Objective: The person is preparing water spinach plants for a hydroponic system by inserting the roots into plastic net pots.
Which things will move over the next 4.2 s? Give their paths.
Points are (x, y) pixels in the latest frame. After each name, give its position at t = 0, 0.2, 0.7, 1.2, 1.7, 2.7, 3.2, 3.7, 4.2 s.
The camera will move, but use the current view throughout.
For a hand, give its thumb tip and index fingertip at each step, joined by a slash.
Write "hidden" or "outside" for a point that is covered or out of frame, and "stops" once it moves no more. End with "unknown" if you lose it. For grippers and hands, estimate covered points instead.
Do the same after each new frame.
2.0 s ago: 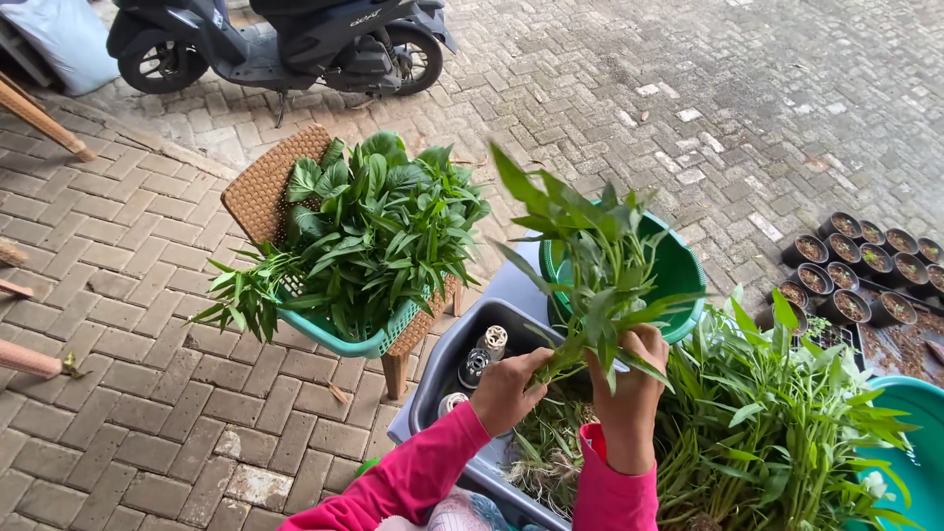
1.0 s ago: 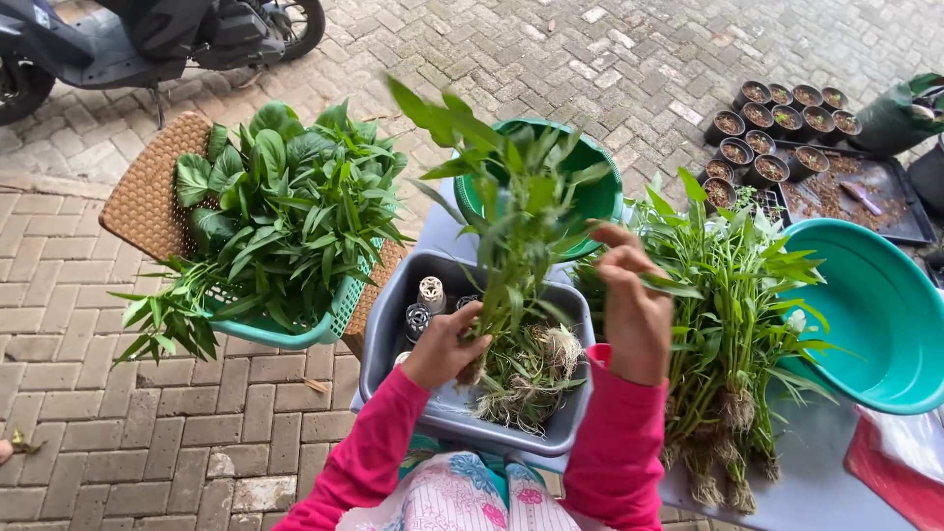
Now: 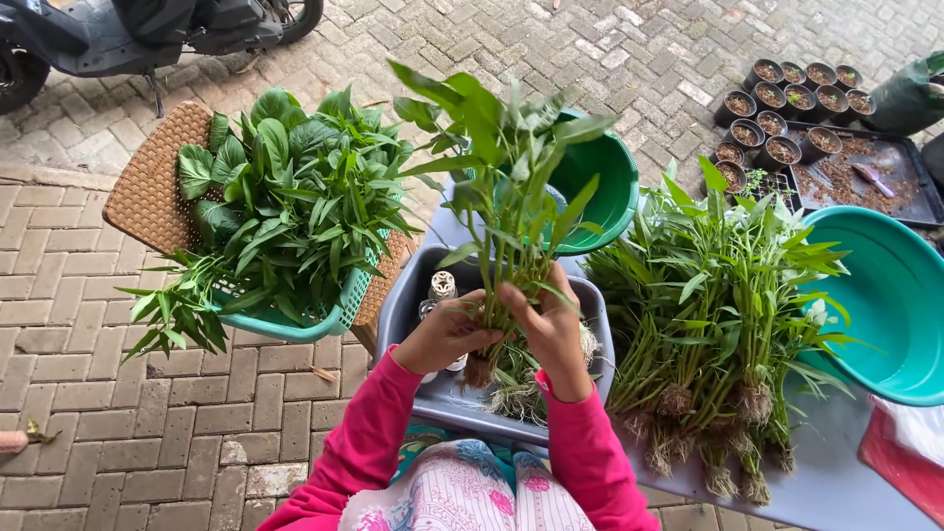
water spinach bunch with brown root plug: (504, 221) (511, 230) (516, 239) (527, 218) (539, 215) (566, 199) (449, 221) (476, 234) (507, 233)
left hand: (496, 336)/(509, 325) (506, 349)/(515, 303) (513, 344)/(517, 315) (517, 342)/(510, 305) (514, 337)/(506, 301) (517, 326)/(514, 298) (474, 336)/(482, 312) (508, 349)/(528, 302) (517, 345)/(540, 278)
right hand: (500, 297)/(517, 260) (523, 280)/(521, 267) (541, 276)/(560, 253) (526, 269)/(536, 256) (534, 277)/(539, 269) (548, 276)/(566, 254) (532, 376)/(556, 372) (531, 391)/(522, 351) (556, 372)/(565, 342)

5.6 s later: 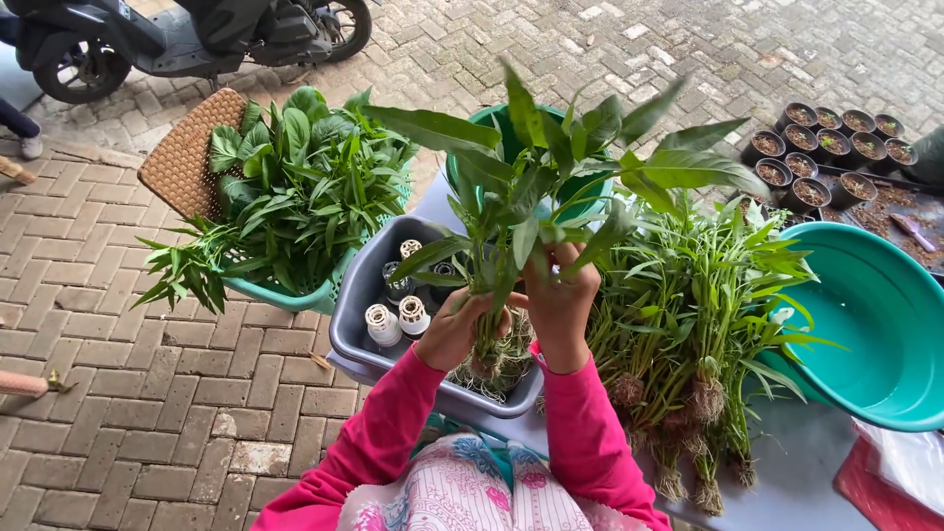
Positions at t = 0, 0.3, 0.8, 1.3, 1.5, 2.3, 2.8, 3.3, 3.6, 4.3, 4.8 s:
water spinach bunch with brown root plug: (513, 214) (520, 208) (522, 211) (531, 215) (534, 215) (537, 225) (481, 217) (463, 223) (476, 232) (493, 238) (493, 233)
left hand: (489, 291)/(516, 287) (488, 282)/(519, 273) (492, 278)/(525, 269) (501, 286)/(527, 276) (500, 286)/(531, 277) (505, 294)/(525, 304) (446, 287)/(472, 296) (428, 290)/(466, 297) (436, 301)/(473, 305) (458, 304)/(498, 312) (457, 306)/(493, 304)
right hand: (533, 254)/(540, 249) (538, 239)/(537, 235) (549, 238)/(553, 248) (537, 243)/(545, 238) (554, 246)/(550, 236) (538, 254)/(543, 240) (544, 265)/(549, 263) (505, 301)/(515, 302) (552, 251)/(543, 229) (500, 266)/(491, 256) (500, 264)/(502, 258)

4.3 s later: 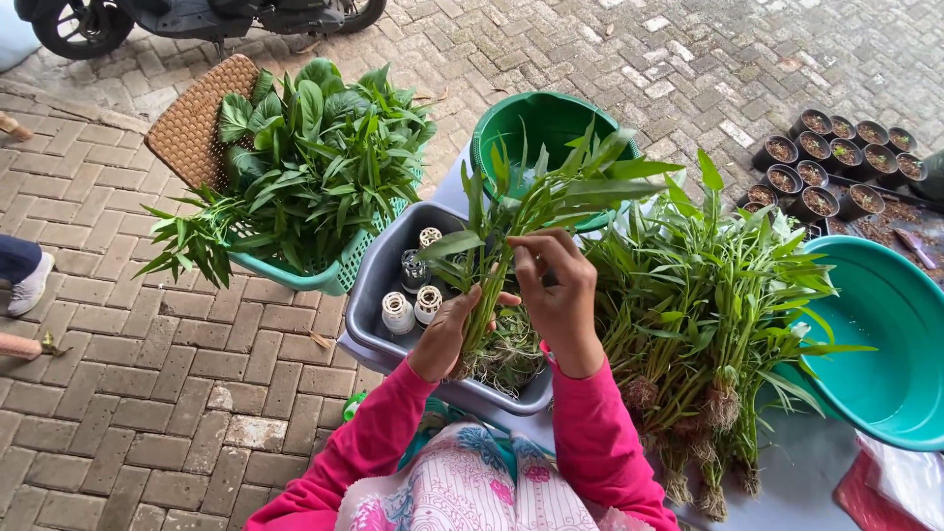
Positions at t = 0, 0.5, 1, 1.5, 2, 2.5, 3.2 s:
water spinach bunch with brown root plug: (516, 221) (516, 216) (550, 187) (615, 240) (603, 231) (607, 223) (567, 220)
left hand: (473, 286)/(512, 297) (473, 288)/(508, 288) (533, 285)/(537, 258) (596, 314)/(606, 281) (608, 329)/(582, 257) (571, 315)/(573, 302) (557, 308)/(557, 300)
right hand: (524, 250)/(516, 239) (522, 248)/(524, 242) (521, 316)/(546, 261) (611, 338)/(608, 302) (597, 336)/(596, 302) (588, 332)/(601, 304) (568, 332)/(584, 303)

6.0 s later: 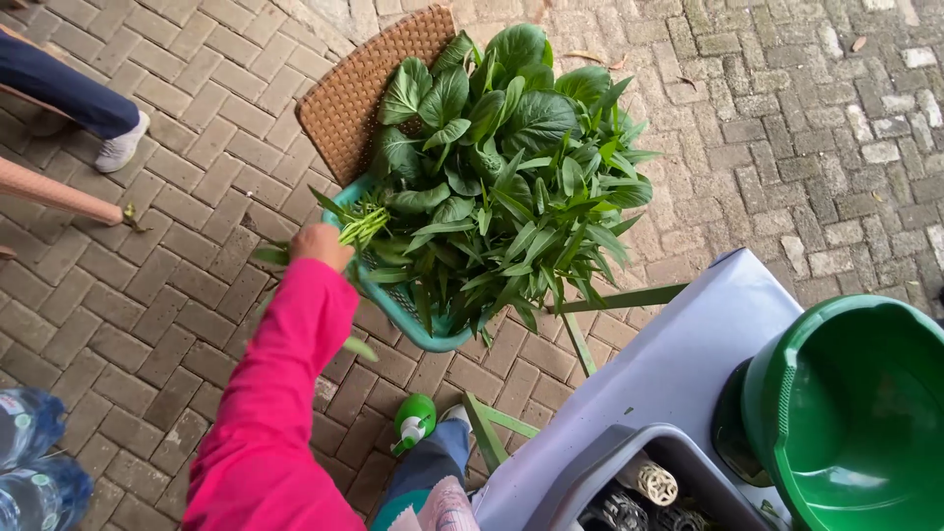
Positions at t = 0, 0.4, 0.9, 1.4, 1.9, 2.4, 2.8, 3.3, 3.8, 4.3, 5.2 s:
water spinach bunch with pale roots: (336, 240) (270, 362) outside outside outside outside outside outside outside outside outside
black plastic net pot: hidden (409, 228) outside outside outside outside outside outside outside outside outside
left hand: (344, 250)/(334, 247) (265, 377)/(247, 338) outside outside outside outside outside outside outside outside outside

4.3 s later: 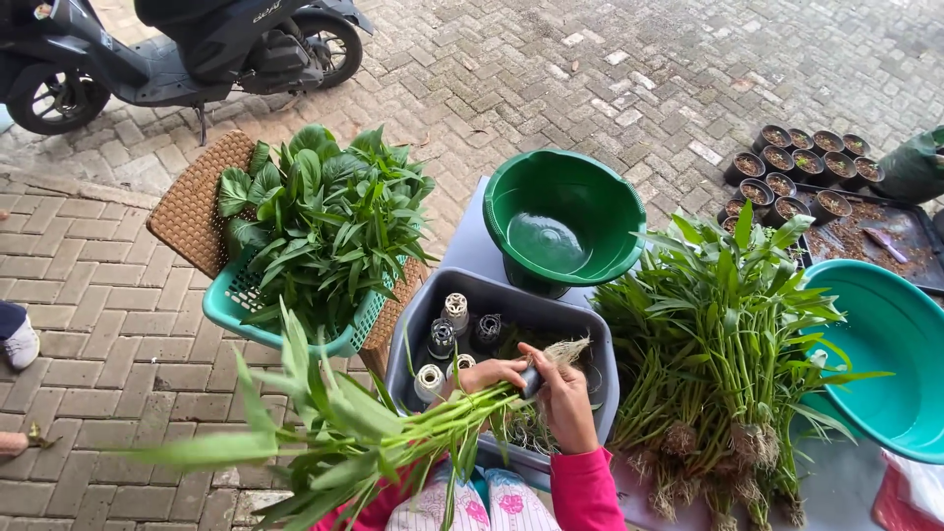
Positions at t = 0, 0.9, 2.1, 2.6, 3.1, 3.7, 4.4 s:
water spinach bunch with pale roots: (395, 435) (386, 429) (381, 359) (370, 347) (336, 384) (308, 381) (352, 397)
black plastic net pot: (531, 378) (528, 381) (515, 386) (498, 375) (495, 369) (474, 344) (511, 377)
left hand: (514, 414)/(521, 383) (519, 406)/(512, 372) (498, 396)/(502, 365) (483, 383)/(486, 359) (486, 390)/(480, 361) (470, 361)/(459, 336) (502, 394)/(493, 362)
right hand: (541, 358)/(525, 348) (548, 357)/(531, 355) (559, 381)/(537, 367) (521, 385)/(515, 387) (519, 379)/(508, 401) (537, 395)/(549, 380) (550, 370)/(549, 374)

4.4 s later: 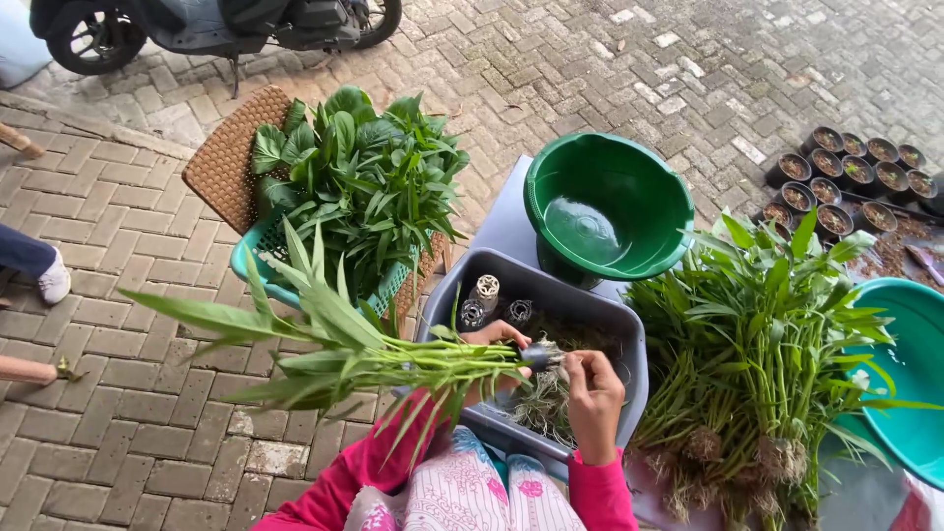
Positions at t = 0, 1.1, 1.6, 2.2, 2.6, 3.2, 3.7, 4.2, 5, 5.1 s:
water spinach bunch with pale roots: (376, 360) (338, 300) (292, 299) (314, 293) (365, 301) (394, 316) (414, 307) (420, 259) (443, 260) (443, 263)
black plastic net pot: (535, 357) (572, 353) (516, 316) hidden hidden hidden hidden hidden hidden hidden
left hand: (526, 373)/(520, 340) (456, 313)/(478, 307) (441, 305)/(452, 299) (468, 321)/(483, 300) (523, 353)/(535, 296) (544, 383)/(571, 322) (547, 383)/(570, 330) (548, 342)/(559, 304) (545, 333)/(565, 313) (547, 334)/(565, 314)
right hand: (576, 354)/(574, 358) (575, 365)/(580, 347) (514, 316)/(518, 277) (520, 303)/(520, 285) (532, 348)/(533, 337) (565, 356)/(556, 349) (596, 350)/(589, 354) (573, 365)/(580, 334) (576, 355)/(578, 344) (577, 355)/(580, 343)

